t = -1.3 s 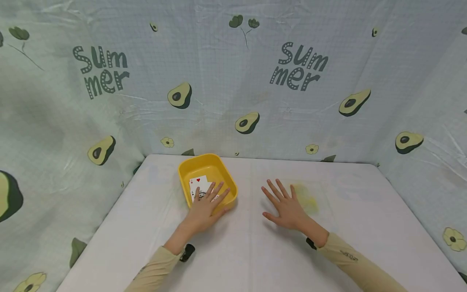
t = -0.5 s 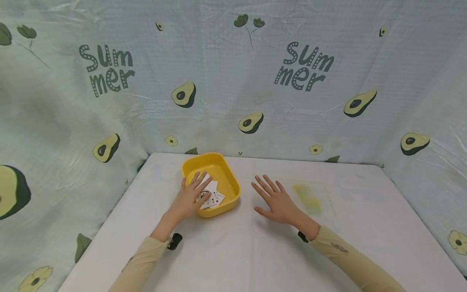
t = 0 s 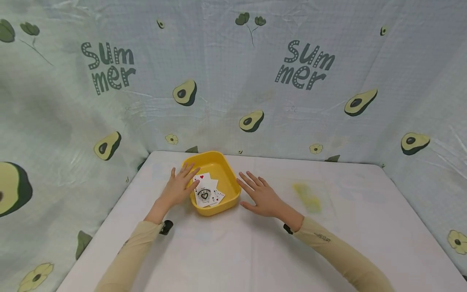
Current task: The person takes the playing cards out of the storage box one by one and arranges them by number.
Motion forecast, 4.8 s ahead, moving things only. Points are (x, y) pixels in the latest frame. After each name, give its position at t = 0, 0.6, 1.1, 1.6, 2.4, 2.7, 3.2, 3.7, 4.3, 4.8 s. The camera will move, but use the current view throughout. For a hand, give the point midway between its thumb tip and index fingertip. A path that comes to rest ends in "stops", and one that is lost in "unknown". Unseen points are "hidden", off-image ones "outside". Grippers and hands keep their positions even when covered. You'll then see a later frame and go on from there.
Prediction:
left hand: (196, 175) (195, 167) stops
right hand: (236, 191) (214, 191) (204, 187) (202, 186) (202, 192) (203, 197) (207, 197) (209, 192) (208, 190) (209, 187)

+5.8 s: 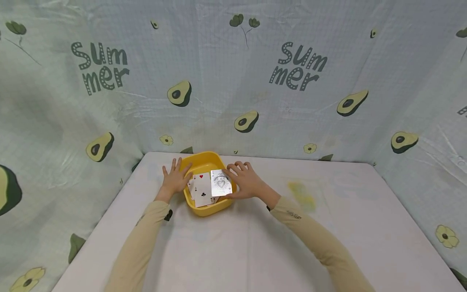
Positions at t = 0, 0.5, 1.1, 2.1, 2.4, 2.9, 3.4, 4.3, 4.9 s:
ace of spades playing card: (221, 182) (233, 181) (244, 178) (255, 174) stops
right hand: (221, 184) (232, 182) (243, 179) (254, 176) (256, 176) stops

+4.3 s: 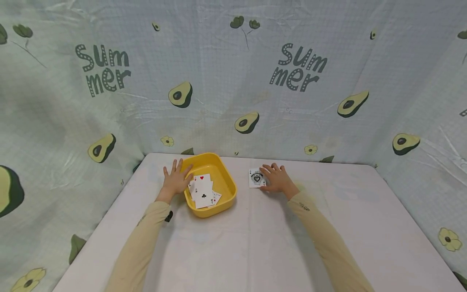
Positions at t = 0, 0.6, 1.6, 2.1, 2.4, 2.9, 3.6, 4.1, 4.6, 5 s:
right hand: (257, 178) (259, 176) (241, 173) (227, 175) (220, 178) (208, 186) (202, 190) (201, 193) (201, 198) (203, 198)

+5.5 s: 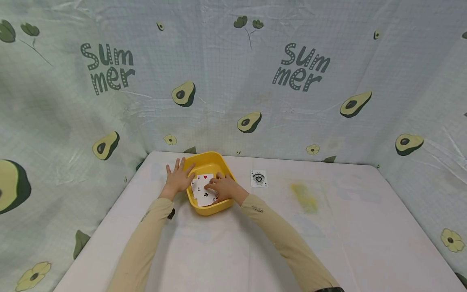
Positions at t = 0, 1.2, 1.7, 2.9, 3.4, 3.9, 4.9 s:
ace of clubs playing card: (206, 194) (210, 187) (215, 184) (235, 174) (248, 173) (257, 171) (278, 177)
right hand: (205, 196) (209, 187) (214, 184) (235, 175) (248, 174) (258, 172) (278, 177)

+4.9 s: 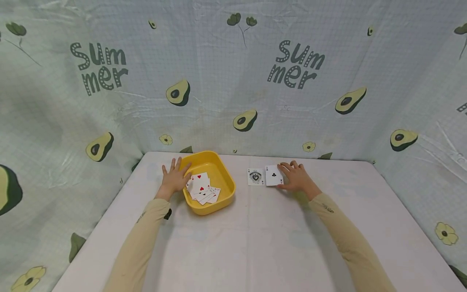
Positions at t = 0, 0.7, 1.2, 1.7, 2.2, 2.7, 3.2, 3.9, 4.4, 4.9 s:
right hand: (274, 176) (279, 177) (279, 176) (279, 176) (277, 175) (265, 177) (255, 178) (239, 180) (227, 182) (218, 184)

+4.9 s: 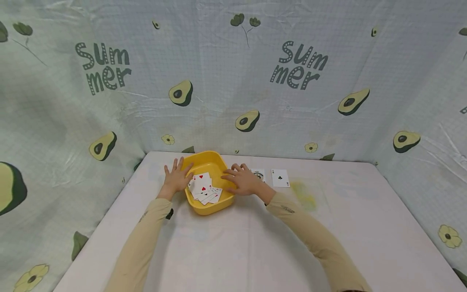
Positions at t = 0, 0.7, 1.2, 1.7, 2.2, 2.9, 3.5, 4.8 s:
right hand: (221, 184) (207, 185) (204, 185) (205, 187) (206, 194) (203, 195) (203, 196) (206, 189)

